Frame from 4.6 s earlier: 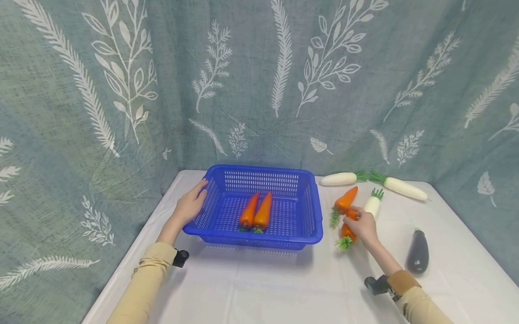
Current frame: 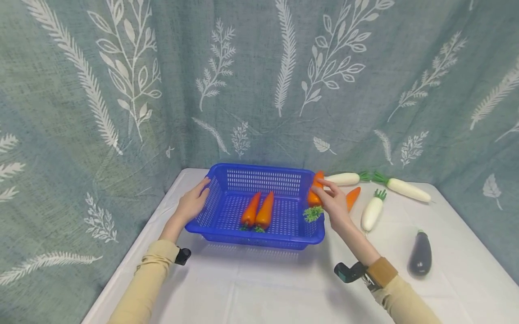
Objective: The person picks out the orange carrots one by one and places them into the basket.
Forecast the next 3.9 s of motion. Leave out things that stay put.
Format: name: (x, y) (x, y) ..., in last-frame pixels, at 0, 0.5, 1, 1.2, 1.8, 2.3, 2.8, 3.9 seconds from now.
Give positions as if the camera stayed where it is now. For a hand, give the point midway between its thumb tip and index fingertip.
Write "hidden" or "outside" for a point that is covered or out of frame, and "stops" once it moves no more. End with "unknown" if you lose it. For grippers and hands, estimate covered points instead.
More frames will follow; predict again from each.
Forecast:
orange carrot with bushy leaves: (315, 191) (293, 192) (281, 194) (277, 194) (277, 204) (277, 211) (277, 215) (277, 218)
right hand: (304, 183) (281, 184) (269, 188) (266, 187) (264, 196) (262, 204) (263, 209) (266, 217)

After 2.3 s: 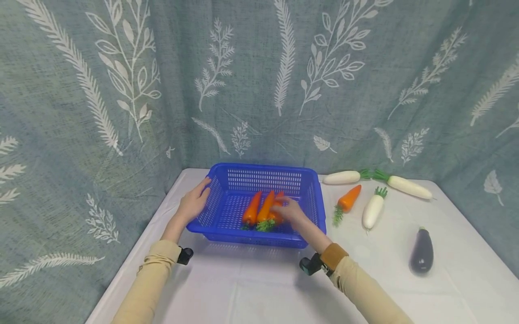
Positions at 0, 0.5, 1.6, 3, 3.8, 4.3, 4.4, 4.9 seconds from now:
right hand: (263, 203) (264, 208) (267, 216) (269, 215) (270, 213) (269, 207) (269, 204) (265, 197)

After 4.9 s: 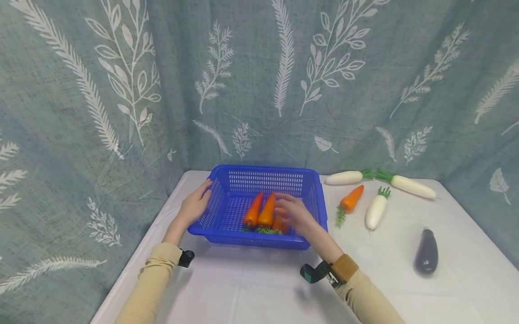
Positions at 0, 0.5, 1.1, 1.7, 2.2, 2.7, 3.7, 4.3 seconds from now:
right hand: (266, 198) (280, 190) (321, 182) (344, 199) (341, 198) (337, 198) (330, 202) (330, 203)

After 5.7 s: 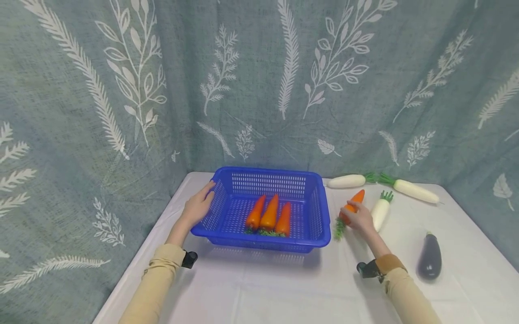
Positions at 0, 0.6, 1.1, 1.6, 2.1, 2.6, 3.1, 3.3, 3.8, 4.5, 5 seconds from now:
orange carrot with trailing leaves: (353, 208) (361, 192) (356, 191) (345, 186) (329, 182) (315, 182) (297, 189) (293, 190) (291, 201) (294, 211) (294, 215)
right hand: (333, 205) (345, 189) (341, 188) (332, 183) (317, 181) (301, 181) (286, 187) (282, 188) (280, 195) (278, 207) (279, 212)

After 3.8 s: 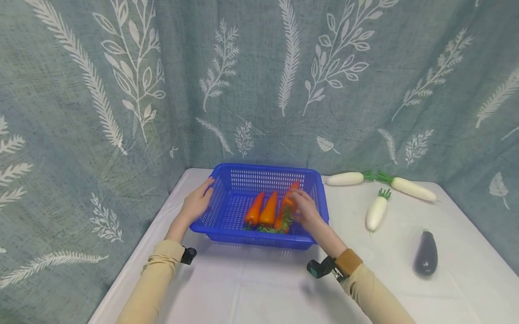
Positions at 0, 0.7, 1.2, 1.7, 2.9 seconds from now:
orange carrot with trailing leaves: (290, 198) (293, 208) stops
right hand: (279, 192) (277, 204) (277, 209) (276, 213) (284, 195)

